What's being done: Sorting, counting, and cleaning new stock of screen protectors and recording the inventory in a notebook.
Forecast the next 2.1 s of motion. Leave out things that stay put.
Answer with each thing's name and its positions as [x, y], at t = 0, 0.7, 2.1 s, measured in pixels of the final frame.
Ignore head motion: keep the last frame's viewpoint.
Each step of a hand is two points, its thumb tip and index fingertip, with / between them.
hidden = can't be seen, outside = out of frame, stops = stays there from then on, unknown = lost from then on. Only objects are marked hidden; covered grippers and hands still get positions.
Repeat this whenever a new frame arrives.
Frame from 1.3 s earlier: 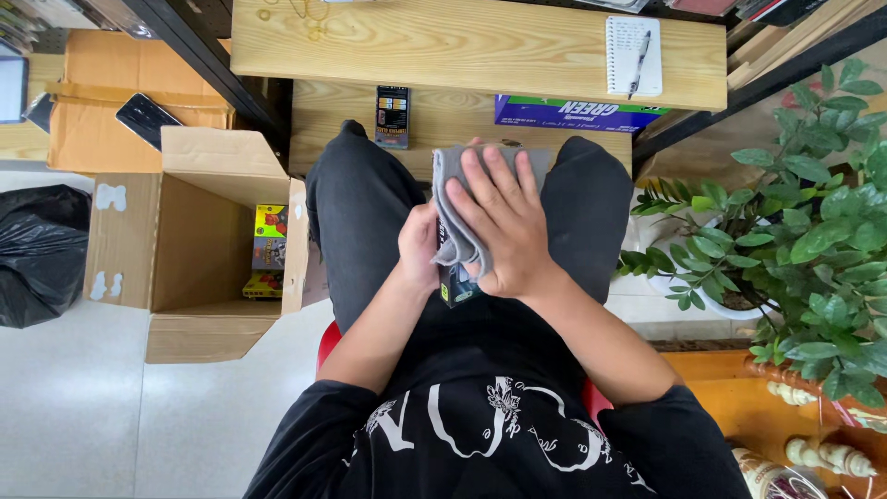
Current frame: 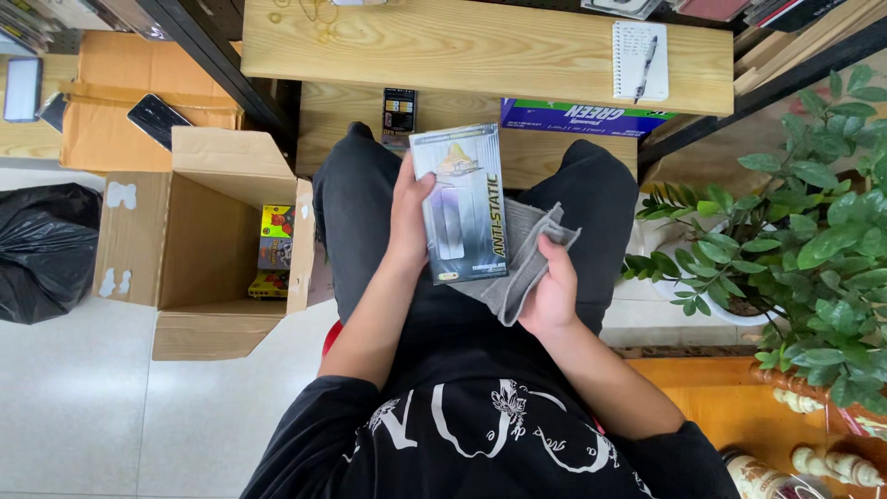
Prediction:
anti-static screen protector box: [462, 204] [474, 207] [419, 179]
gray cleaning cloth: [524, 259] [559, 191] [523, 219]
left hand: [436, 175]/[433, 137] [439, 197]/[460, 190] [364, 156]/[429, 115]
right hand: [541, 237]/[523, 217] [533, 205]/[545, 170] [549, 196]/[526, 189]

